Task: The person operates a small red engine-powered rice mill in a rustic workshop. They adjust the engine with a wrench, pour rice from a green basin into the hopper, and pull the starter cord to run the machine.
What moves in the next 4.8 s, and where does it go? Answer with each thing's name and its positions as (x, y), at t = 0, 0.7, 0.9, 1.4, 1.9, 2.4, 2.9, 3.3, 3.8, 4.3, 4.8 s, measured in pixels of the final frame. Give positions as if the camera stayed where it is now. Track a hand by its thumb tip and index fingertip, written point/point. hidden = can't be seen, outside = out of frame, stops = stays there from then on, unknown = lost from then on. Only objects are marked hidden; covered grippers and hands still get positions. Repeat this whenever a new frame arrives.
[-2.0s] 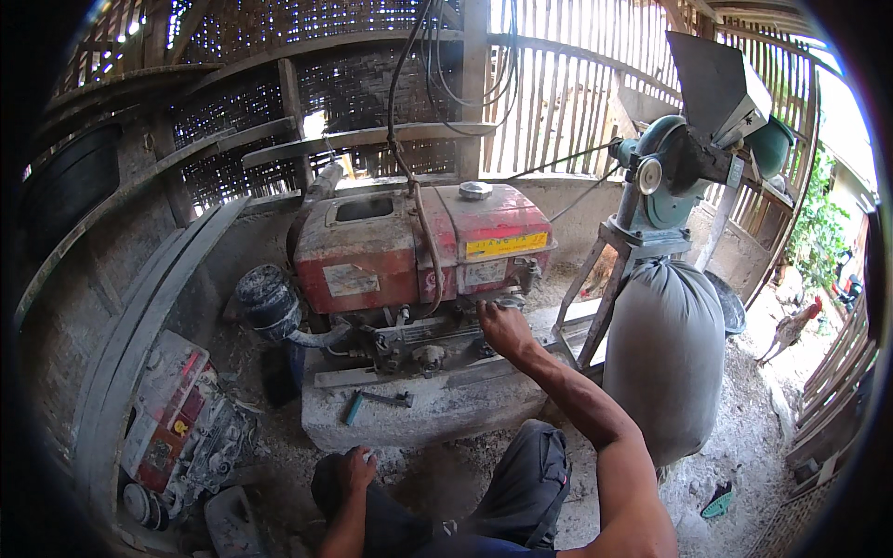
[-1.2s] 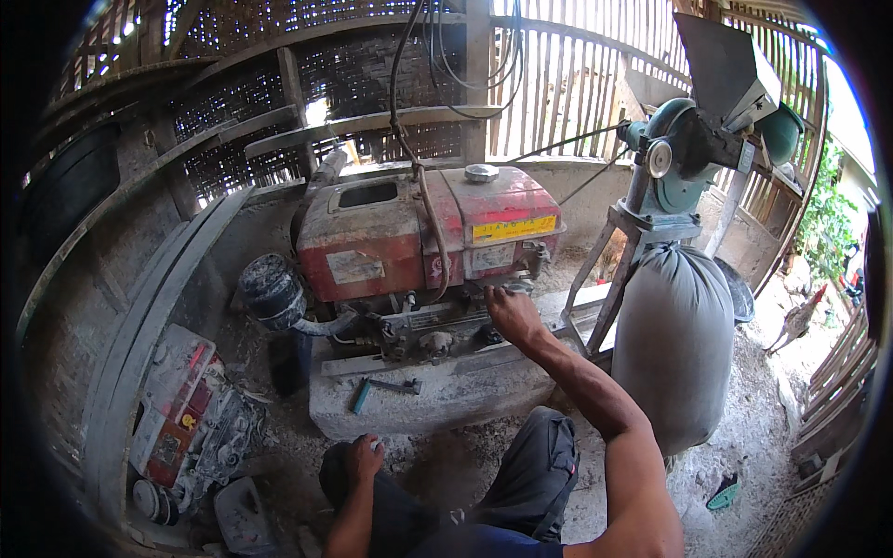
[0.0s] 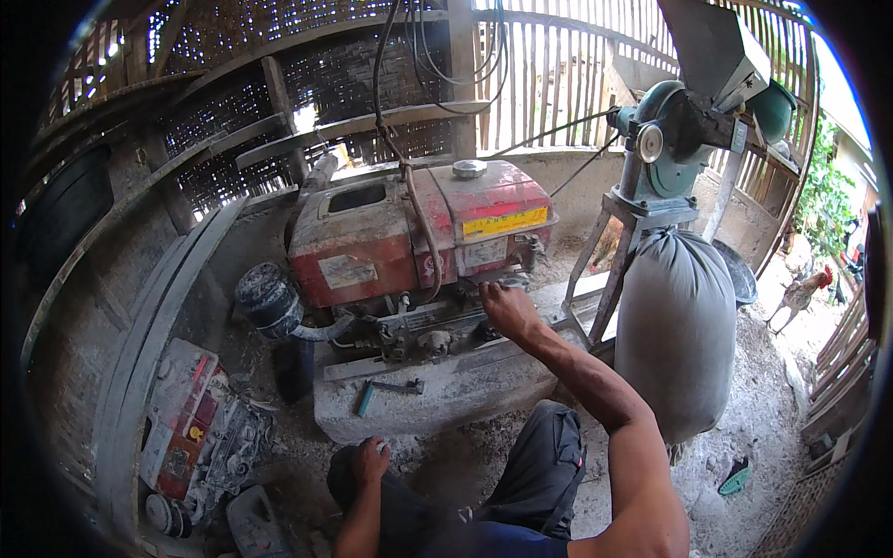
metal wrench: (493, 286) (493, 291) (493, 286) (494, 287) (505, 308) (475, 375) hidden hidden hidden hidden hidden
black rubber drive belt: (555, 131) (555, 131) (555, 131) (555, 131) (555, 131) (555, 131) (555, 131) (555, 131) (555, 131) (555, 131) (524, 191)
left hand: (386, 447)/(379, 441) (387, 449)/(380, 443) (387, 447)/(381, 440) (390, 446)/(383, 440) (390, 450)/(382, 443) (385, 465)/(377, 459) (381, 515)/(380, 521) (331, 418)/(340, 423) (374, 310)/(373, 322) (323, 207)/(301, 210) (319, 220)/(289, 227)
right hand: (492, 304)/(489, 292) (494, 306)/(491, 295) (494, 304)/(492, 292) (496, 304)/(491, 293) (517, 337)/(515, 340) (473, 388)/(473, 383) (595, 346)/(590, 346) (607, 155)/(604, 153) (612, 205)/(603, 205) (544, 141)/(541, 140) (471, 189)/(490, 201)

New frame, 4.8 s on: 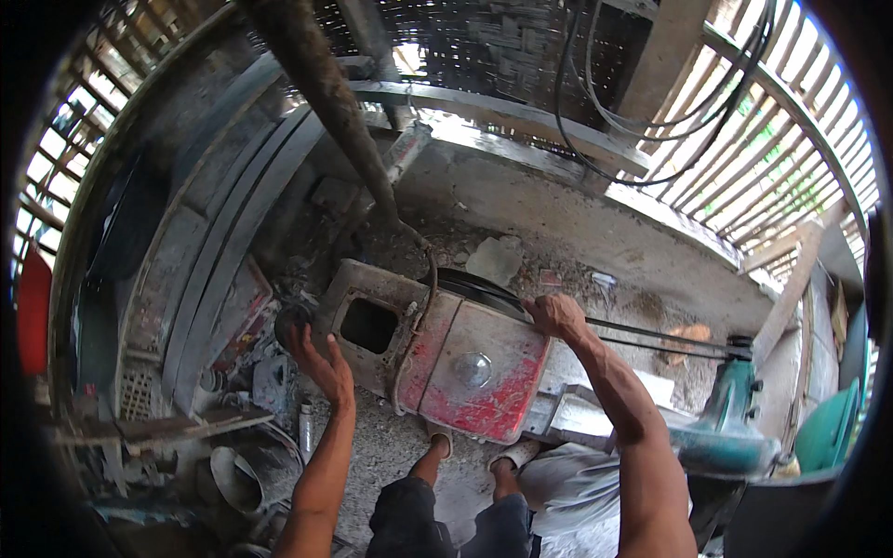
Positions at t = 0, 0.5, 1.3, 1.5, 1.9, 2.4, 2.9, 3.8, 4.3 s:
black rubber drive belt: (586, 322) (587, 319) (591, 305) (583, 305) (585, 313) (646, 323) (661, 321) (676, 328) (687, 331)
left hand: (329, 338)/(307, 327) (327, 389)/(311, 380) (325, 458)/(319, 453) (344, 463)/(339, 458) (337, 496)/(332, 490) (344, 495)/(340, 488) (352, 474)/(349, 465) (352, 465)/(352, 459) (351, 464)/(347, 460)
right hand: (526, 301)/(542, 315) (583, 322)/(605, 331) (593, 311)/(609, 312) (540, 300)/(550, 294) (494, 288)/(499, 271) (560, 303)/(567, 307) (627, 308)/(629, 310) (695, 300)/(702, 306) (702, 307)/(709, 310)

